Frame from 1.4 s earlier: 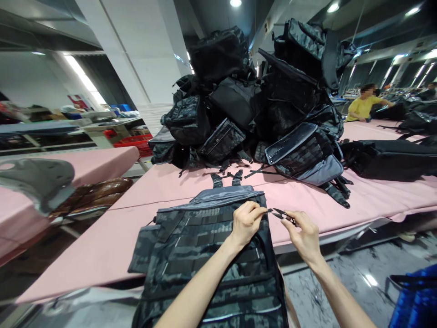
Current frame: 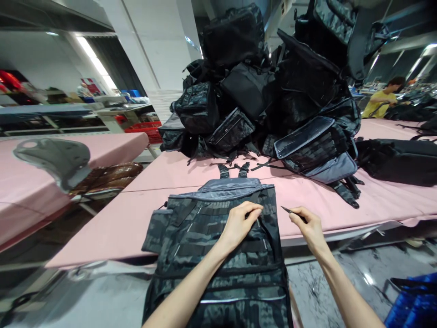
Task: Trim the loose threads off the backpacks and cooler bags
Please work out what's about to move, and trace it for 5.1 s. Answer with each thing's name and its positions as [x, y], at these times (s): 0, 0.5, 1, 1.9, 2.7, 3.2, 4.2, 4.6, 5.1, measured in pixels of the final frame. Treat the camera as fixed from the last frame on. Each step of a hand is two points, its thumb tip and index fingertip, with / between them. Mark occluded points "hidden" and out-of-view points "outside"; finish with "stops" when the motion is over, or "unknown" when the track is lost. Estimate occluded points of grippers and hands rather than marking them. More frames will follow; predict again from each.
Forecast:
camouflage backpack: [218, 255] [226, 218] [207, 269] [213, 268] [203, 264] [202, 266] [195, 265] [191, 266] [187, 267]
small black thread snips: [290, 211] [306, 218] [310, 228] [182, 219] [173, 220] [168, 225] [172, 216] [175, 213] [171, 217]
left hand: [260, 212]/[264, 211] [267, 232]/[278, 216] [269, 224]/[267, 223] [167, 229]/[173, 222] [162, 228]/[169, 224] [161, 231]/[167, 228] [167, 220]/[174, 221] [165, 217]/[172, 220] [159, 219]/[168, 220]
right hand: [285, 215]/[284, 215] [305, 222]/[303, 221] [309, 232]/[309, 226] [180, 224]/[183, 217] [175, 222]/[177, 218] [169, 229]/[173, 224] [168, 220]/[174, 214] [173, 217]/[181, 211] [176, 219]/[175, 215]

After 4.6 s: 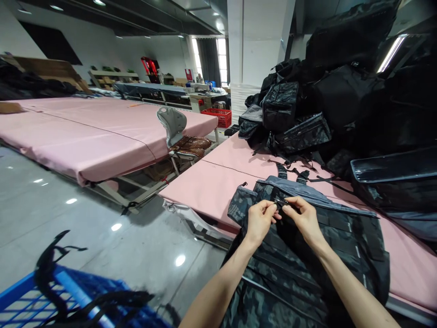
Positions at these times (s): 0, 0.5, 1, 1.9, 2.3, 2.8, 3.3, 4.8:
small black thread snips: [283, 203] [281, 206] [284, 206] [300, 196] [304, 191] [298, 196] [297, 195] [331, 182]
left hand: [277, 204]/[278, 209] [277, 204]/[276, 207] [277, 206]/[278, 208] [287, 197]/[292, 197] [284, 199]/[290, 198] [287, 192]/[284, 195] [285, 194]/[284, 195] [285, 198]/[286, 195]
right hand: [285, 207]/[285, 204] [287, 210]/[284, 206] [290, 210]/[288, 207] [302, 193]/[298, 191] [312, 190]/[306, 187] [296, 198]/[298, 192] [298, 194]/[298, 195] [320, 187]/[316, 191]

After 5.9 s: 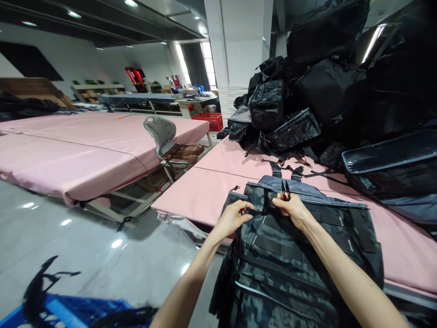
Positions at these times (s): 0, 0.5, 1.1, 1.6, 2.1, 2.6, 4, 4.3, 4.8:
camouflage backpack: [295, 260] [296, 259] [295, 257] [292, 258] [292, 259] [292, 258] [289, 264] [293, 260] [294, 238]
small black thread snips: [285, 190] [264, 203] [254, 208] [275, 202] [264, 208] [262, 208] [269, 187] [257, 184] outside
left hand: [250, 216]/[254, 209] [250, 216]/[251, 208] [250, 216]/[251, 208] [253, 212]/[254, 207] [251, 207]/[252, 212] [251, 208]/[251, 213] [246, 213]/[247, 212] [227, 261]/[228, 250] [220, 165]/[228, 158]
right hand: [271, 200]/[280, 202] [259, 204]/[265, 209] [255, 209]/[251, 210] [270, 203]/[272, 205] [269, 210]/[269, 207] [266, 209]/[266, 207] [265, 189]/[267, 192] [253, 185]/[261, 188] outside

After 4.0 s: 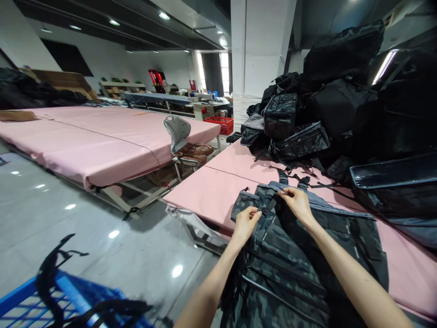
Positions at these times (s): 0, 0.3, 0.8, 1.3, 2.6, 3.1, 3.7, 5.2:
camouflage backpack: [297, 264] [301, 263] [313, 230] [330, 237] [339, 249] [332, 244] [337, 249] [304, 233]
small black thread snips: [281, 190] [270, 187] outside [429, 285] [425, 254] [422, 252] [396, 249] [391, 253]
left hand: [258, 212]/[258, 212] [236, 257]/[236, 247] [252, 163]/[257, 158] [340, 234]/[338, 227] outside/[434, 254] [358, 236]/[351, 239] [364, 238]/[356, 242] [333, 185]/[334, 186]
right hand: [278, 192]/[279, 195] [267, 187]/[274, 191] outside [412, 274]/[422, 289] [417, 251]/[402, 252] [406, 247]/[402, 255] [410, 260]/[401, 251] [380, 249]/[381, 256]

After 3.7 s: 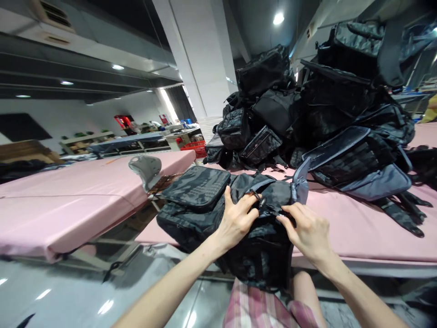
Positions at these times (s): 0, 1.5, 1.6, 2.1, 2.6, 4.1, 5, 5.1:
camouflage backpack: [234, 226] [233, 224] [233, 222] [230, 229] [231, 231] [230, 229] [227, 234] [229, 235]
small black thread snips: [277, 211] [294, 215] [295, 214] [304, 202] [299, 201] [288, 199] [254, 200] [257, 198]
left hand: [255, 211]/[255, 216] [258, 177]/[262, 177] [259, 177]/[265, 176] [278, 202]/[272, 199] [278, 198]/[279, 198] [269, 251]/[281, 246] [272, 251]/[272, 252] [264, 259]/[267, 257]
right hand: [282, 215]/[283, 211] [284, 215]/[290, 220] [284, 215]/[290, 219] [292, 201]/[290, 204] [290, 201]/[289, 203] [288, 200]/[289, 198] [247, 203]/[253, 197] [248, 201]/[254, 197]

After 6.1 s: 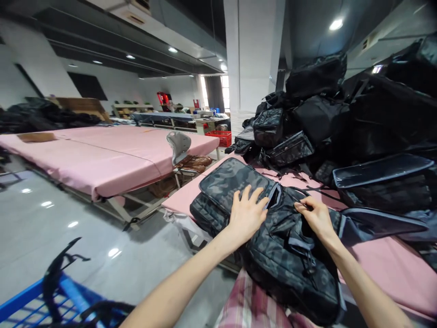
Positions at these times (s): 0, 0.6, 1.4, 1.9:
camouflage backpack: [270, 232] [265, 218] [320, 213] [322, 214]
small black thread snips: [304, 205] [353, 231] [276, 149] hidden
left hand: [267, 209]/[270, 199] [266, 197]/[268, 191] [261, 230]/[265, 226] [270, 193]/[271, 202]
right hand: [295, 203]/[296, 207] [343, 225]/[339, 225] [272, 151]/[273, 155] unknown

